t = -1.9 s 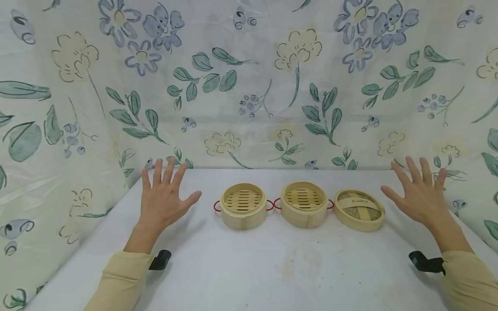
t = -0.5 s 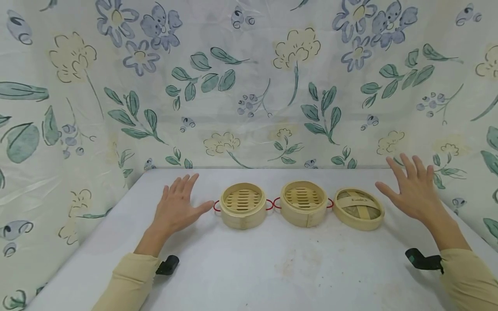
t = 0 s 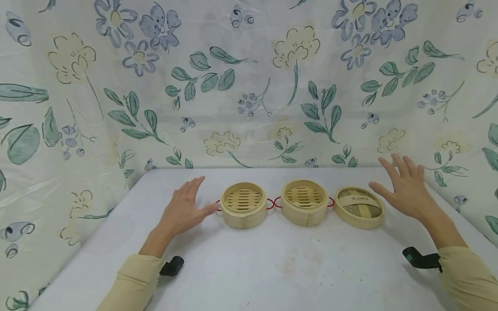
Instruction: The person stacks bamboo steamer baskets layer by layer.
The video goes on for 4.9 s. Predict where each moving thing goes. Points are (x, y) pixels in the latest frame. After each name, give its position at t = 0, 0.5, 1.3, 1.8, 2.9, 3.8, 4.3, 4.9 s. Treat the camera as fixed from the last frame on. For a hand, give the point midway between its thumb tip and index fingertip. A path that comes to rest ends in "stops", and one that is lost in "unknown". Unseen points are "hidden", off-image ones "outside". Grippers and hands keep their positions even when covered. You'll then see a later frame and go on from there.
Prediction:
bamboo steamer basket with red handles: (304, 202) (304, 202) (304, 202) (304, 202) (304, 201) (306, 191) (293, 182) (275, 180)
left hand: (200, 190) (205, 190) (216, 199) (221, 202) stops

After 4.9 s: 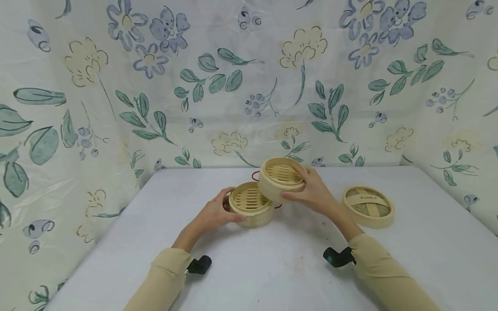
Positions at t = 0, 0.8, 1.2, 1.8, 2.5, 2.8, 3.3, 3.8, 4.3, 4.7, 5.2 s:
bamboo steamer basket with red handles: (282, 180) (258, 186) (254, 186) (251, 188) stops
right hand: (272, 177) (250, 181) (245, 182) (242, 184) (240, 188) (241, 188) (264, 178) unknown

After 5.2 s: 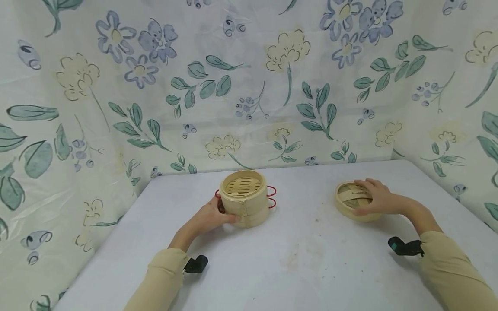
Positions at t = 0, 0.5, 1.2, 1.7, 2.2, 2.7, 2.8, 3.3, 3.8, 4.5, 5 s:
woven bamboo steamer lid: (360, 200) (359, 200) (348, 193) (329, 191) (303, 177) (277, 167) (270, 167) (241, 174) (237, 177) stops
right hand: (340, 195) (343, 199) (333, 189) (315, 188) (291, 174) (265, 163) (259, 164) (230, 170) (225, 174) stops

